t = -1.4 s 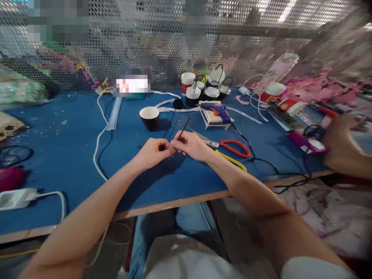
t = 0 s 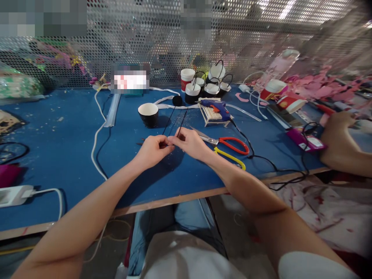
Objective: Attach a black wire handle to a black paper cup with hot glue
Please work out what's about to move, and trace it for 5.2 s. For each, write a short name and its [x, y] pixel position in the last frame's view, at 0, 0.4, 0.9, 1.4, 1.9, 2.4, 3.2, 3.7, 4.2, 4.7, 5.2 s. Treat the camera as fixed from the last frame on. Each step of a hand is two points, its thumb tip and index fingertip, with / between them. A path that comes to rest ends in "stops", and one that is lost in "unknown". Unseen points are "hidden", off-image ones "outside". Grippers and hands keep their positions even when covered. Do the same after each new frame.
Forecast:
thin black wire: [180, 128] [180, 128] [179, 126] [179, 127] [179, 128] [185, 122] stops
left hand: [175, 148]/[171, 150] [176, 147]/[171, 150] [178, 149]/[173, 150] [173, 148]/[171, 150] [177, 149]/[171, 153] [178, 140]/[173, 143] [178, 141]/[173, 142] [178, 139]/[175, 142] [174, 139]/[173, 141] [180, 141]/[172, 145] [181, 141]/[174, 145]
right hand: [168, 139]/[175, 142] [168, 139]/[176, 142] [168, 139]/[175, 142] [170, 137]/[176, 142] [168, 143]/[174, 145] [172, 131]/[180, 137] [172, 130]/[179, 135] [174, 129]/[180, 134] [175, 129]/[181, 134] [172, 133]/[177, 136] [172, 133]/[177, 135]

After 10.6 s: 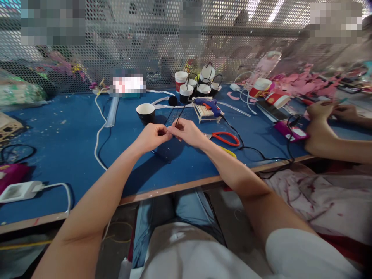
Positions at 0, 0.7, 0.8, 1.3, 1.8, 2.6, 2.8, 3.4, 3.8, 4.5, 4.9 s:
left hand: [174, 135]/[168, 139] [174, 136]/[170, 138] [175, 136]/[168, 140] [171, 136]/[169, 138] [173, 136]/[168, 140] [173, 136]/[168, 140] [172, 134]/[169, 139] [172, 137]/[167, 140] [174, 138]/[170, 140] [177, 141]/[171, 143] [176, 144]/[172, 145]
right hand: [167, 128]/[173, 131] [168, 127]/[176, 131] [167, 130]/[174, 132] [168, 129]/[174, 132] [167, 129]/[172, 132] [167, 131]/[171, 132] [167, 130]/[172, 132] [167, 129]/[174, 133] [168, 129]/[171, 130] [169, 127]/[173, 127] [177, 116]/[178, 121]

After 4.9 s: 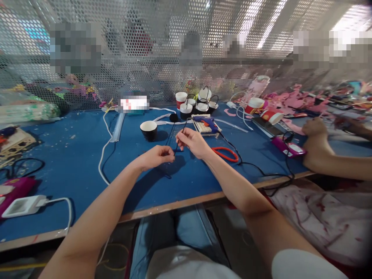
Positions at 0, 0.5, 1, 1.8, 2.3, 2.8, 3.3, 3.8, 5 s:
left hand: [176, 159]/[173, 160] [175, 156]/[172, 157] [171, 153]/[170, 155] [173, 149]/[168, 153] [174, 151]/[169, 155] stops
right hand: [177, 134]/[179, 138] [171, 144]/[173, 144] [170, 147]/[173, 149] stops

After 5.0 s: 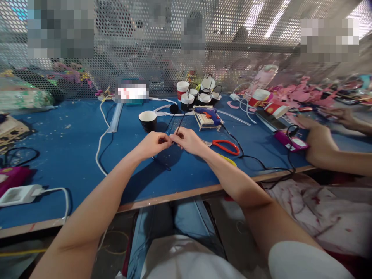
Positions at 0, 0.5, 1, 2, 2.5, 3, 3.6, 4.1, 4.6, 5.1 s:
thin black wire: [180, 125] [177, 125] [176, 125] [150, 119] [154, 116] [141, 119] stops
blue hot glue gun: [209, 113] [209, 113] [209, 113] [209, 113] [209, 112] [213, 100] [191, 116] [186, 128] [186, 130] [186, 131]
left hand: [173, 144]/[171, 147] [175, 143]/[171, 147] [174, 140]/[170, 145] [167, 129]/[166, 130] [168, 126]/[166, 126] [159, 128]/[158, 130] stops
right hand: [170, 136]/[174, 140] [169, 136]/[174, 139] [169, 135]/[174, 140] [177, 125]/[176, 132] [208, 118]/[211, 117] [210, 111]/[211, 110] [191, 128]/[188, 130] [182, 140]/[182, 140] [181, 140]/[186, 145] [180, 140]/[188, 147]

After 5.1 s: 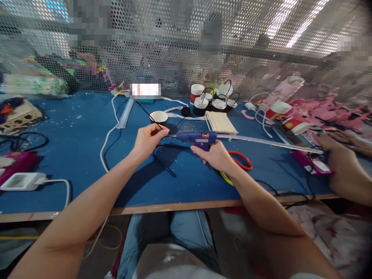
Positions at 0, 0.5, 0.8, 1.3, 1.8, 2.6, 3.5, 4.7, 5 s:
thin black wire: [152, 118] [150, 117] [151, 118] [150, 117] [150, 117] [150, 117] [150, 118] [158, 122] [165, 124]
blue hot glue gun: [198, 138] [198, 138] [199, 137] [199, 138] [201, 136] [200, 137] [198, 138] [220, 118] [226, 124]
left hand: [168, 131]/[167, 132] [168, 129]/[167, 131] [169, 130]/[167, 132] [168, 129]/[166, 131] [168, 129]/[167, 130] [167, 129]/[167, 130] [167, 128]/[166, 130] [173, 136]/[171, 137] [180, 143]/[175, 144]
right hand: [191, 147]/[198, 155] [191, 147]/[197, 154] [191, 147]/[201, 157] [192, 147]/[200, 157] [193, 145]/[200, 155] [193, 147]/[199, 156] [194, 148]/[198, 150] [215, 120]/[220, 121] [175, 140]/[179, 141]

